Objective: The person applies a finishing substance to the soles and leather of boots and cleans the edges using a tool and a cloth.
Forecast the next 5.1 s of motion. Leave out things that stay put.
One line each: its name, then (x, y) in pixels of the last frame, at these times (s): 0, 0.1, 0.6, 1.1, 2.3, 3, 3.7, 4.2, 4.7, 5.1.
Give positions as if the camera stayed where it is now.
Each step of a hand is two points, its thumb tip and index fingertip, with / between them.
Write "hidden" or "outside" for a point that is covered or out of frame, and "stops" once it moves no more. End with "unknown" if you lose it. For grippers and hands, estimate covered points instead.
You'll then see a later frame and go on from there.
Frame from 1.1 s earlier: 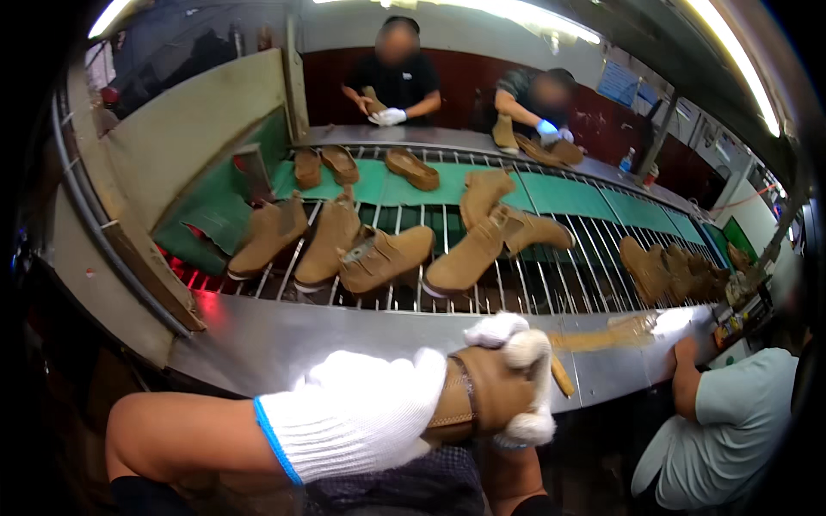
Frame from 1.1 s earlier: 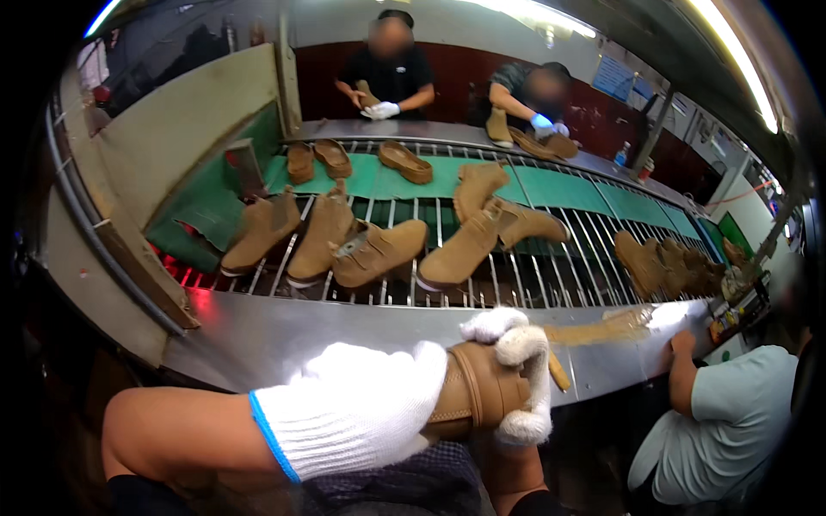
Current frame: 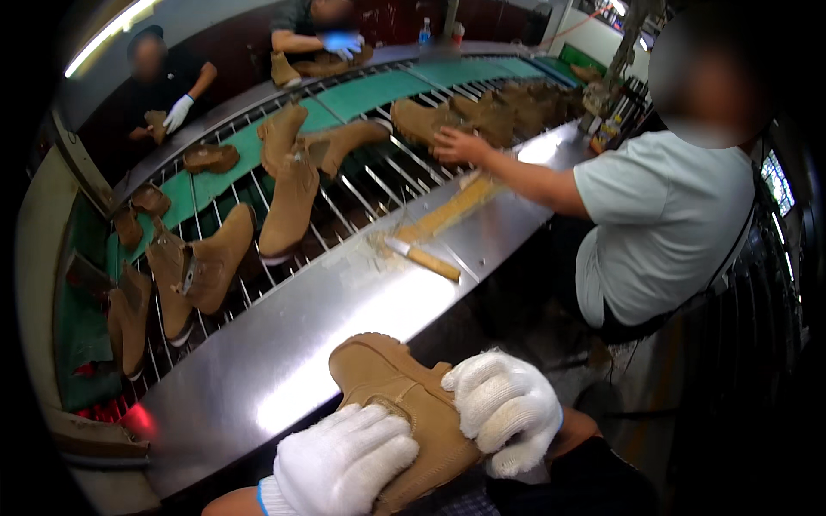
tan suede boot with lug sole: (407, 413) (408, 422) (413, 443) (393, 453) (395, 447) (393, 450) (283, 425) (261, 391) (246, 386) (247, 384)
knife with yellow wooden handle: (423, 261) (423, 261) (423, 261) (423, 261) (423, 261) (423, 261) (391, 274) (371, 234) (247, 389) (228, 410)
left hand: (408, 479)/(414, 440) (407, 499)/(427, 470) outside/(461, 506) outside outside/(437, 514) outside (278, 466)/(248, 440) (275, 436)/(268, 446) (262, 420)/(202, 374) (252, 418)/(202, 382)
right hand: (487, 469)/(486, 447) (491, 481)/(491, 462) (468, 471)/(464, 435) (429, 475)/(435, 429) (383, 398)/(402, 393) (414, 425)/(411, 415) (391, 316)/(395, 286) (389, 256)/(387, 235) (258, 400)/(277, 380) (243, 423)/(265, 403)

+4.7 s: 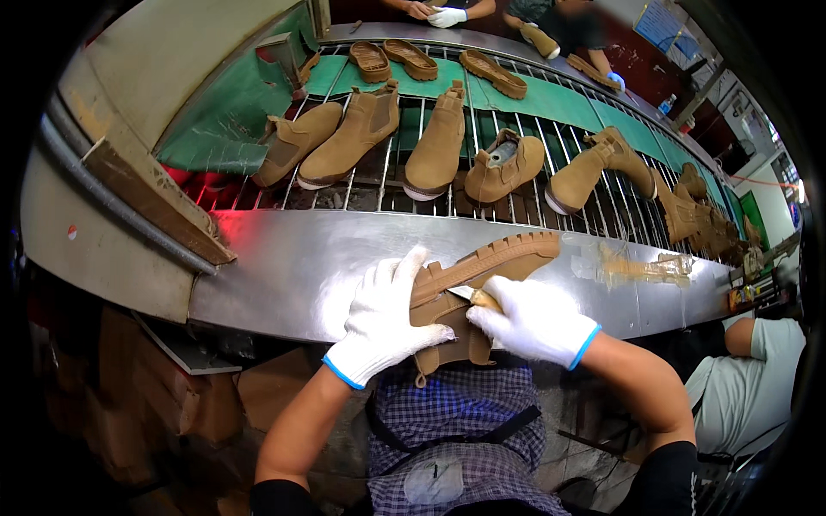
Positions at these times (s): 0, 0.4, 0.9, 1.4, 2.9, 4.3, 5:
knife with yellow wooden handle: (481, 299) (457, 308) (509, 299) (507, 300) (516, 296) (469, 301) (572, 293)
left hand: (442, 334)/(418, 251) (429, 325)/(414, 258) (431, 326)/(429, 276) (456, 315)/(455, 245) (499, 293)/(492, 234) (454, 323)/(436, 243) (490, 283)/(473, 217)
right hand: (477, 316)/(497, 308) (447, 328)/(470, 321) (502, 316)/(519, 302) (502, 320)/(520, 308) (509, 304)/(496, 311) (463, 315)/(482, 313) (562, 296)/(582, 285)

